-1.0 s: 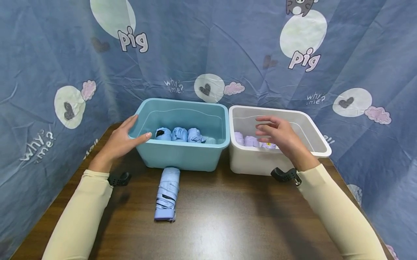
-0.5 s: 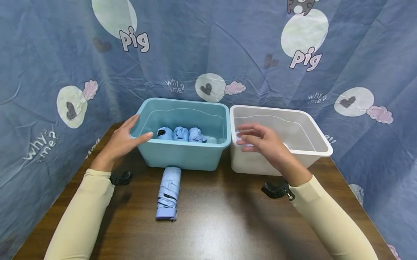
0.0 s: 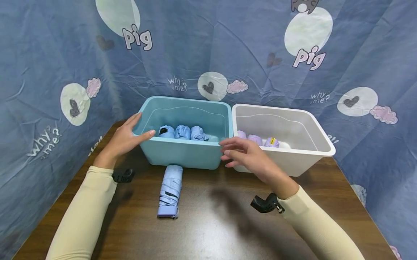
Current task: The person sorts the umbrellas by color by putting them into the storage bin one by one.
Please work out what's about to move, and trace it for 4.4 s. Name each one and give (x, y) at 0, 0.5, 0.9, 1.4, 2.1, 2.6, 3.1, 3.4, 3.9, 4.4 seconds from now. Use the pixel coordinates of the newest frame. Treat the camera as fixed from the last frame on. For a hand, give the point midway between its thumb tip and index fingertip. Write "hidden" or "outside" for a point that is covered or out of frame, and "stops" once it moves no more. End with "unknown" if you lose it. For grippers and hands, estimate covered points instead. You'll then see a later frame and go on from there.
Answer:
right hand: (216, 148) (197, 163) (189, 171) (185, 180) (182, 180) (177, 178) (168, 173) (162, 175) (157, 179) (161, 178)

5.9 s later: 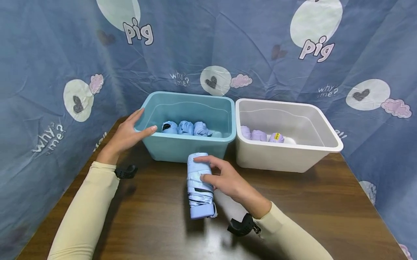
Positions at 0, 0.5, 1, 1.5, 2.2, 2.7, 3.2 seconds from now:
folded light blue umbrella: (201, 186) (206, 160) (211, 128) (217, 113) (216, 114) (216, 118) (213, 130)
right hand: (192, 168) (197, 142) (206, 111) (214, 98) (211, 100) (207, 107) (208, 108)

